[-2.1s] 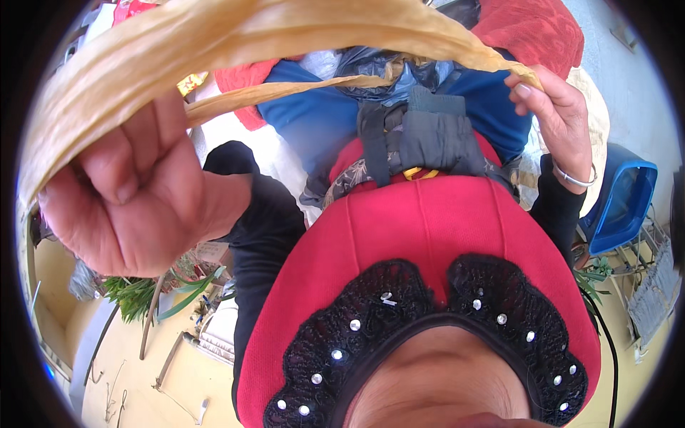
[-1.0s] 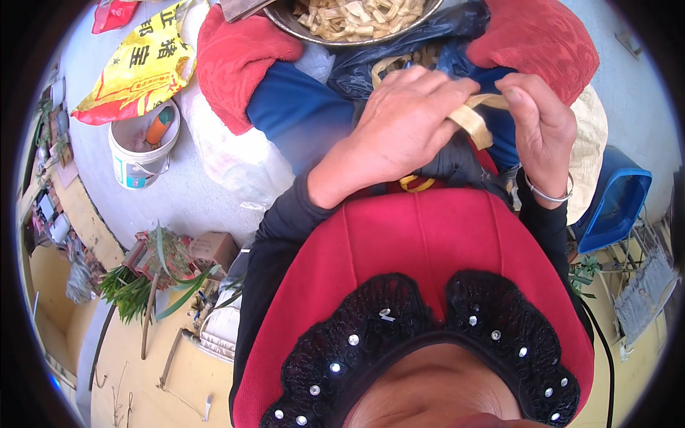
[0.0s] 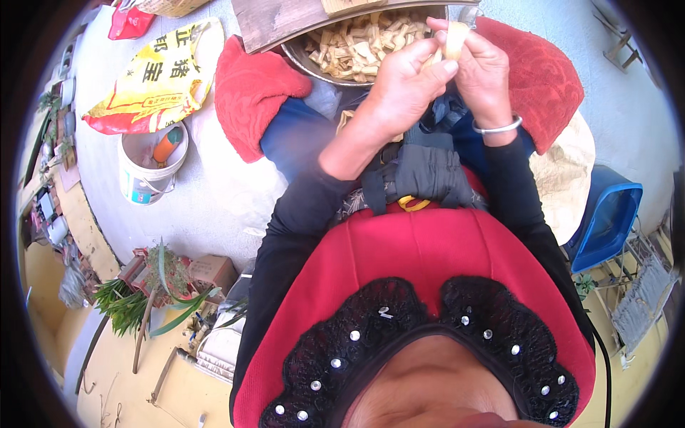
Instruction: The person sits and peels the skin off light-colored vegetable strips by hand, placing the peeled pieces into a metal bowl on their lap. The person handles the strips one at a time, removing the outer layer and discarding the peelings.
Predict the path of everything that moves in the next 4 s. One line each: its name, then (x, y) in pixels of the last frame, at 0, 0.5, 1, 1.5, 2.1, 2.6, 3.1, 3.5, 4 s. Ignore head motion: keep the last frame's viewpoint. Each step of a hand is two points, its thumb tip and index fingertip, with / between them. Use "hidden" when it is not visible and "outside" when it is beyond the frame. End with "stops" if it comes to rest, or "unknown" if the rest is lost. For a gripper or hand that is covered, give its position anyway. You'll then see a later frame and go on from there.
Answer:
long pale yellow vegetable strip: (452, 45) (427, 56) (413, 72) (403, 53) (401, 62) (385, 61) (322, 73) (320, 90) (346, 125)
left hand: (449, 56)/(455, 49) (412, 75)/(411, 64) (413, 85)/(411, 54) (395, 52)/(408, 59) (379, 72)/(377, 64) (370, 63)/(380, 69) outside outside (355, 13)/(347, 22)
right hand: (445, 35)/(434, 18) (428, 54)/(422, 49) (415, 67)/(395, 60) (417, 45)/(412, 37) (422, 63)/(424, 61) (408, 54)/(404, 49) outside outside (372, 32)/(381, 36)

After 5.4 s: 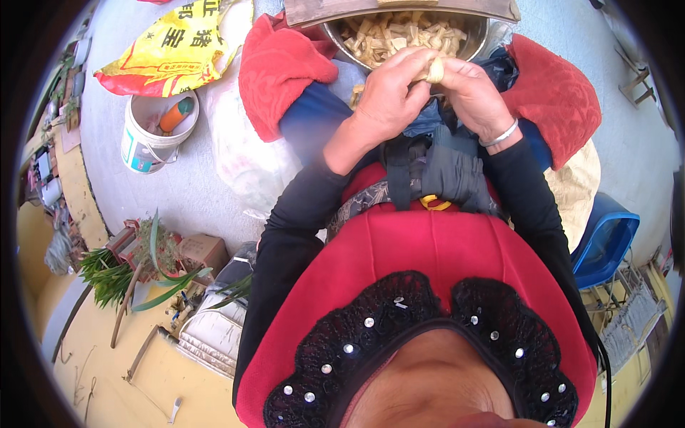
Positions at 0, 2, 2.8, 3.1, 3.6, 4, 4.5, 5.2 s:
long pale yellow vegetable strip: (433, 71) (380, 122) (445, 67) (435, 53) (356, 66) (364, 78) (404, 53) (461, 63)
left hand: (429, 79)/(434, 50) (408, 286)/(417, 275) (429, 75)/(432, 67) (429, 56)/(428, 67) outside outside (407, 17)/(400, 29) (464, 87)/(462, 87)
right hand: (435, 67)/(419, 63) (441, 305)/(426, 296) (450, 76)/(449, 58) (449, 52)/(447, 52) outside outside (407, 48)/(419, 58) (463, 60)/(462, 56)

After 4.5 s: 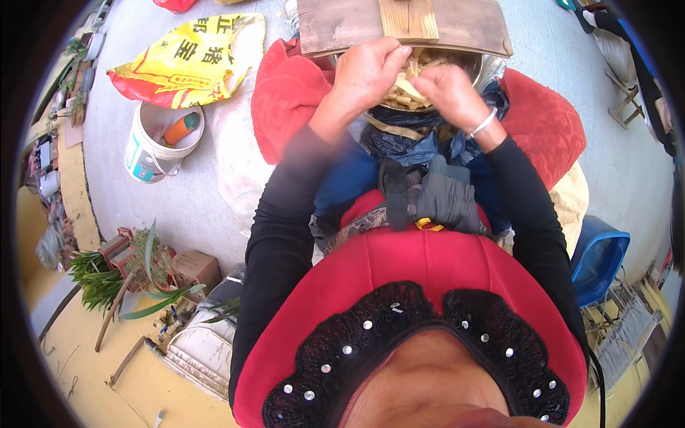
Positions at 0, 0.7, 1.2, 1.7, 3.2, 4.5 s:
long pale yellow vegetable strip: (405, 88) (456, 98) (439, 114) (436, 96) (432, 117) (388, 93)
left hand: (409, 55)/(402, 65) (457, 120)/(456, 120) (427, 119)/(437, 99) (434, 106)/(435, 90) (424, 119)/(427, 124) (396, 12)/(394, 14)
right hand: (408, 84)/(418, 93) (458, 95)/(457, 91) (443, 111)/(423, 107) (437, 105)/(431, 95) (439, 120)/(444, 113) (430, 14)/(429, 11)

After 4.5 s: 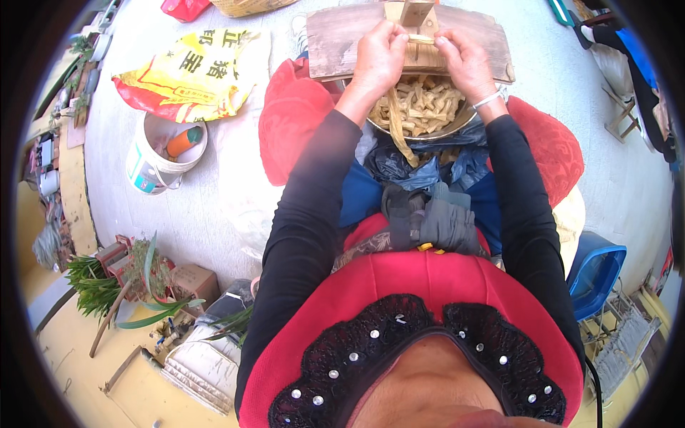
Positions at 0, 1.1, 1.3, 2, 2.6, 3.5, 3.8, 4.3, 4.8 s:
long pale yellow vegetable strip: (395, 118) (360, 215) (357, 231) (445, 133) (418, 154) (445, 107) (441, 127) (440, 110) (421, 121)
left hand: (406, 36)/(404, 38) (177, 303)/(185, 287) (91, 368)/(75, 374) (445, 120)/(451, 111) (425, 95)/(417, 99) (441, 125)/(442, 118) (423, 131)/(433, 118) (441, 120)/(431, 106) (412, 132)/(412, 127)
right hand: (439, 40)/(438, 37) (489, 354)/(467, 346) (481, 291)/(469, 278) (448, 112)/(445, 106) (423, 162)/(414, 165) (446, 104)/(443, 96) (436, 124)/(424, 124) (437, 122)/(431, 112) (468, 98)/(456, 82)

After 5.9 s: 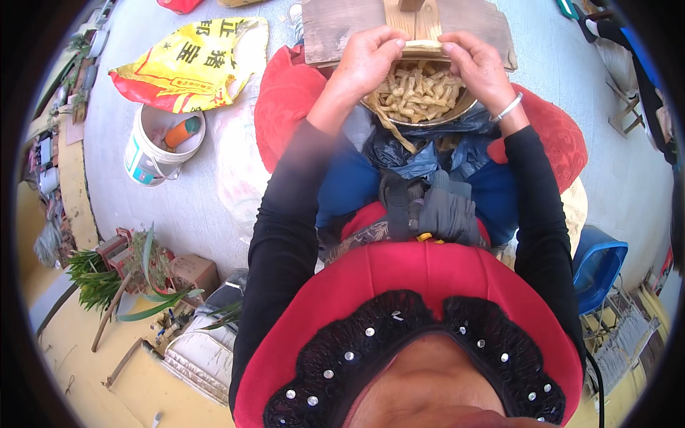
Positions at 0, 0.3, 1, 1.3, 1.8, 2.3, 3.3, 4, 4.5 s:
long pale yellow vegetable strip: (385, 120) (386, 114) (429, 113) (445, 212) (470, 75) (445, 102) (433, 116) (425, 116) (426, 121)
left hand: (401, 45)/(407, 42) (398, 28)/(398, 28) (414, 108)/(415, 124) (476, 113)/(471, 102) (474, 96)/(478, 82) (425, 107)/(433, 100) (419, 125)/(420, 126) (402, 119)/(403, 113) (411, 128)/(408, 121)
right hand: (443, 47)/(438, 42) (436, 34)/(434, 29) (428, 73)/(439, 81) (425, 204)/(416, 197) (467, 68)/(460, 50) (443, 101)/(440, 104) (462, 95)/(455, 85) (460, 116)/(462, 102) (442, 127)/(446, 114)

